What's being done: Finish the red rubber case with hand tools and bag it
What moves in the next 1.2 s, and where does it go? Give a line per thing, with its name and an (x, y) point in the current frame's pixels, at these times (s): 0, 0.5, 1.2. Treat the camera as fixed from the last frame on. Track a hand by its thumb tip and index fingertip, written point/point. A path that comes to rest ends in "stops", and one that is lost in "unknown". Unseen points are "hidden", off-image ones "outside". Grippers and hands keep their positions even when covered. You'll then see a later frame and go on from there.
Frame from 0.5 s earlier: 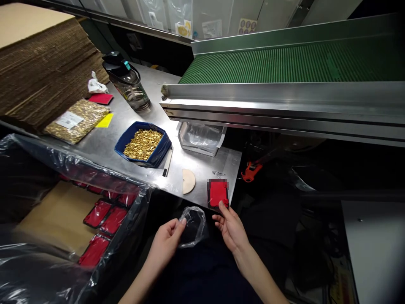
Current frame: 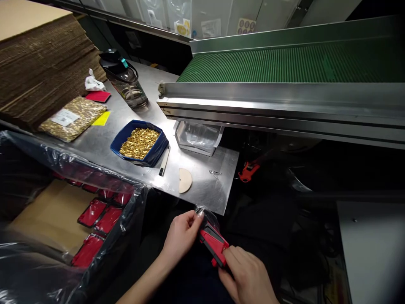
clear plastic bag: (208, 225) (225, 219) (217, 202)
red rubber case: (215, 245) (231, 230) (227, 207)
left hand: (203, 214)/(197, 231) (218, 229)/(224, 226) (211, 204)/(207, 209)
right hand: (226, 262)/(222, 265) (231, 244)/(227, 241) (221, 215)/(230, 200)

